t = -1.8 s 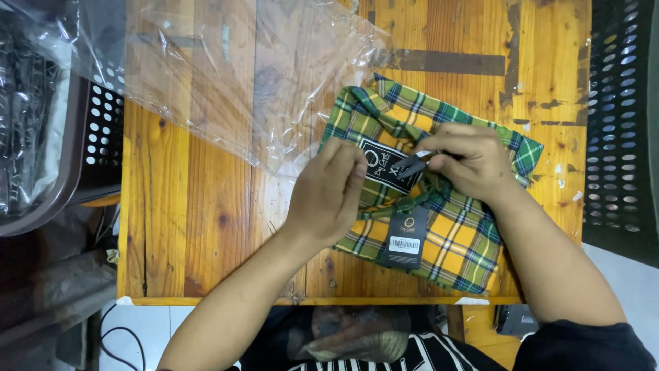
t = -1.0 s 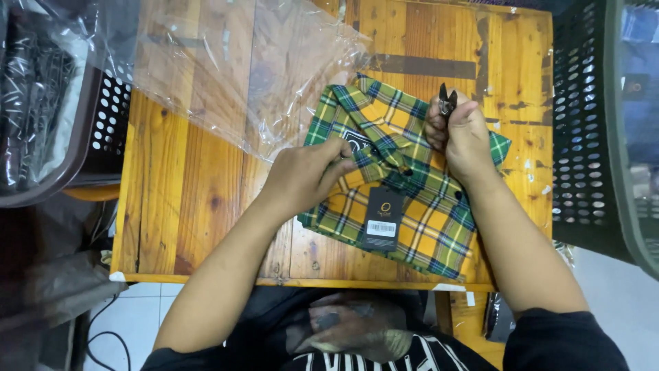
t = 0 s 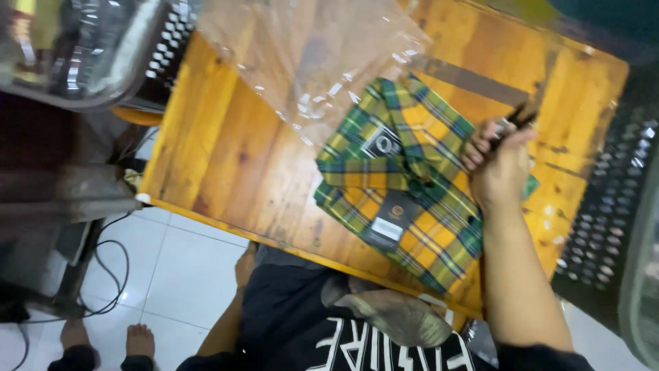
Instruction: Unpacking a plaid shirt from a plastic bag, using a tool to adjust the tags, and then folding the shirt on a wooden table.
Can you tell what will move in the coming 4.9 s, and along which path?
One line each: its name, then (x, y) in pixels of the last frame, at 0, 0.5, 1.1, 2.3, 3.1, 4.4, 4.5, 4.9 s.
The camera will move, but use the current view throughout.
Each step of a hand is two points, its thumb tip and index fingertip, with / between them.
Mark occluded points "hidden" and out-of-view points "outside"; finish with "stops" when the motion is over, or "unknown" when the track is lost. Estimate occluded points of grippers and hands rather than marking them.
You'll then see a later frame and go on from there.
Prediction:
green and yellow plaid shirt: (414, 180) (414, 180) (414, 180) (371, 202) (349, 225) (464, 275) (458, 265) (354, 78)
thread snips: (510, 126) (508, 113) (535, 120) (549, 219) (515, 171) stops
left hand: (264, 252)/(257, 242) (256, 234)/(248, 220) (262, 249)/(258, 251) (280, 246)/(271, 230) outside/(404, 368) (269, 230)/(267, 186) (233, 225)/(225, 180) (177, 158)/(147, 133)
right hand: (533, 130)/(487, 136) (486, 116)/(486, 128) (500, 123)/(512, 134) (545, 225)/(549, 222) (351, 352)/(342, 295) outside outside (575, 13)/outside

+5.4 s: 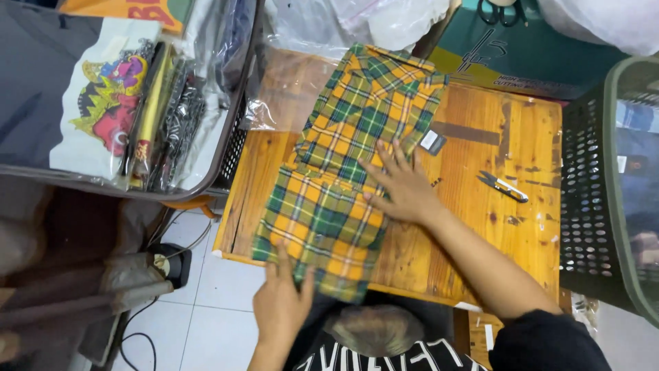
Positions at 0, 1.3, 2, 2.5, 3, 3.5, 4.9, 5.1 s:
green and yellow plaid shirt: (345, 170) (375, 185) (372, 180) (375, 182) (371, 172) (367, 166) (377, 172) (375, 174)
left hand: (314, 271)/(283, 242) (353, 283)/(337, 265) (349, 281)/(332, 262) (337, 249)/(328, 236) (328, 112)/(317, 109) (325, 105)/(310, 99) (334, 113)/(334, 111) (328, 109)/(328, 106)
right hand: (363, 193)/(359, 157) (369, 145)/(381, 123) (386, 85)/(384, 92) (342, 113)/(346, 112) (342, 126)/(340, 124) (337, 120)/(336, 111) (410, 131)/(412, 117) (492, 181)/(503, 161)

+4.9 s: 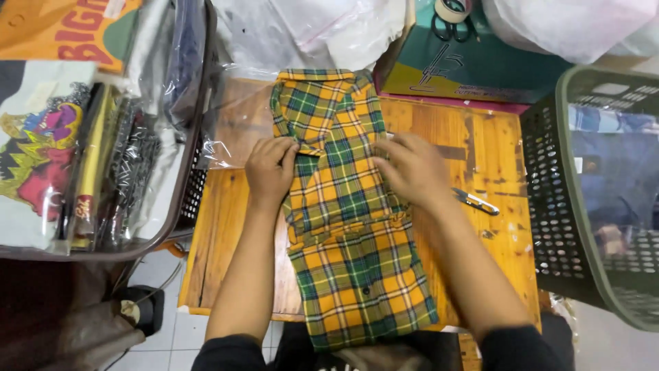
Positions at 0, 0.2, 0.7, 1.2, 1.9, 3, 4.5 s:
green and yellow plaid shirt: (348, 204) (347, 206) (342, 207) (337, 198) stops
thread snips: (476, 202) (470, 198) (438, 165) (317, 142) (310, 148) (330, 163) (335, 149)
left hand: (296, 146)/(296, 144) (290, 143)/(290, 140) (286, 137)/(292, 140) (285, 130)/(287, 139) (286, 132)/(288, 140) (276, 133)/(281, 137) (285, 137)/(291, 143)
right hand: (377, 161)/(377, 147) (464, 200)/(472, 179) (436, 176)/(432, 161) (315, 146)/(315, 136) (313, 150)/(311, 141) (307, 158)/(325, 161) (312, 149)/(326, 156)

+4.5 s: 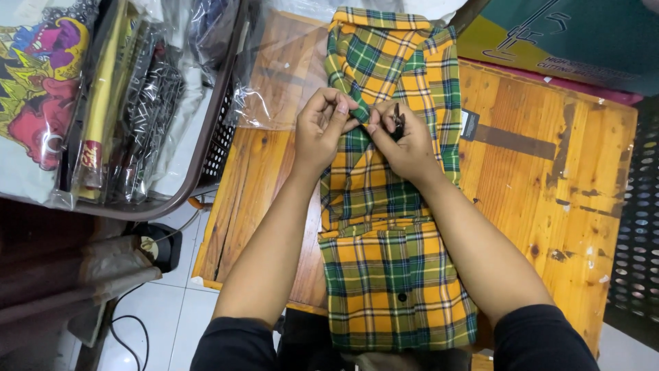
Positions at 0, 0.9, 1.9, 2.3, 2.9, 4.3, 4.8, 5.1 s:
thread snips: (396, 123) (409, 118) (411, 104) (388, 111) (381, 119) (379, 119) (382, 116) (406, 104)
left hand: (341, 101)/(346, 109) (344, 100)/(346, 106) (359, 108)/(358, 107) (359, 103)/(361, 104) (361, 103)/(363, 109) (362, 102)/(362, 112) (357, 99)/(359, 109) (321, 91)/(332, 96)
right hand: (371, 121)/(390, 132) (377, 118)/(398, 134) (422, 106)/(399, 107) (393, 107)/(388, 116) (390, 112)/(381, 109) (388, 112)/(378, 110) (391, 110)/(380, 109) (424, 94)/(397, 101)

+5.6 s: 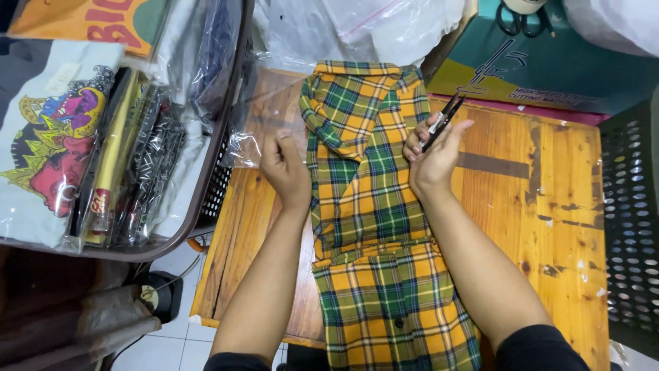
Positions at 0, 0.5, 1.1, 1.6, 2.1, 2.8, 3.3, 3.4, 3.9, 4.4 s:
green and yellow plaid shirt: (379, 216) (379, 216) (377, 220) (371, 236) (367, 234) (374, 238) (374, 229) (376, 222) (375, 236) (373, 254)
thread snips: (441, 123) (525, 148) (431, 316) (490, 232) (485, 156) (588, 246) (431, 327) (432, 331) outside outside
left hand: (279, 137)/(290, 157) (184, 204)/(194, 208) (362, 327)/(364, 300) (388, 312)/(384, 272) (384, 309)/(379, 270) (360, 303)/(359, 270) (346, 320)/(333, 297) (346, 321)/(331, 301) outside outside
right hand: (475, 125)/(429, 122) (532, 144)/(510, 152) (426, 318)/(424, 275) (446, 226)/(458, 239) (449, 154)/(468, 163) (569, 233)/(588, 261) (412, 334)/(434, 332) (413, 334)/(434, 340) outside outside

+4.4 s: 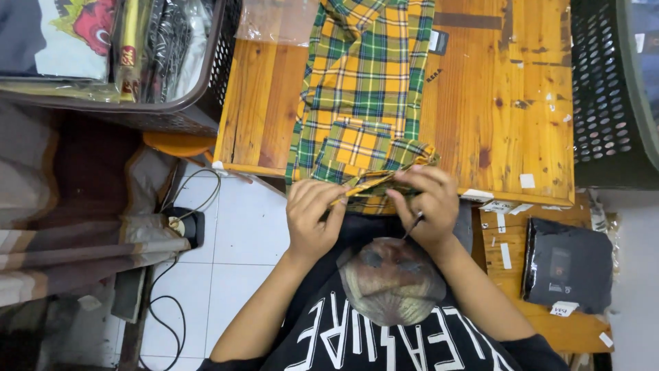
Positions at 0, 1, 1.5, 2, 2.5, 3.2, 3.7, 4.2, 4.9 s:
green and yellow plaid shirt: (362, 103) (363, 121) stops
thread snips: (415, 223) (416, 255) (393, 223) (403, 217) (391, 225) (376, 198) (372, 199) (369, 202) (451, 191)
left hand: (346, 196)/(350, 190) (349, 184)/(361, 191) (360, 188)/(362, 212) (352, 203)/(362, 187) (364, 207)/(366, 199) (355, 195)/(359, 190) (354, 195)/(358, 190) (356, 194)/(362, 191) (326, 203)/(328, 209)
right hand: (387, 186)/(414, 212) (389, 225)/(412, 243) (361, 198)/(390, 217) (368, 189)/(397, 217) (367, 189)/(385, 215) (384, 187)/(397, 201) (381, 182)/(395, 204) (379, 183)/(394, 205) (409, 192)/(439, 197)

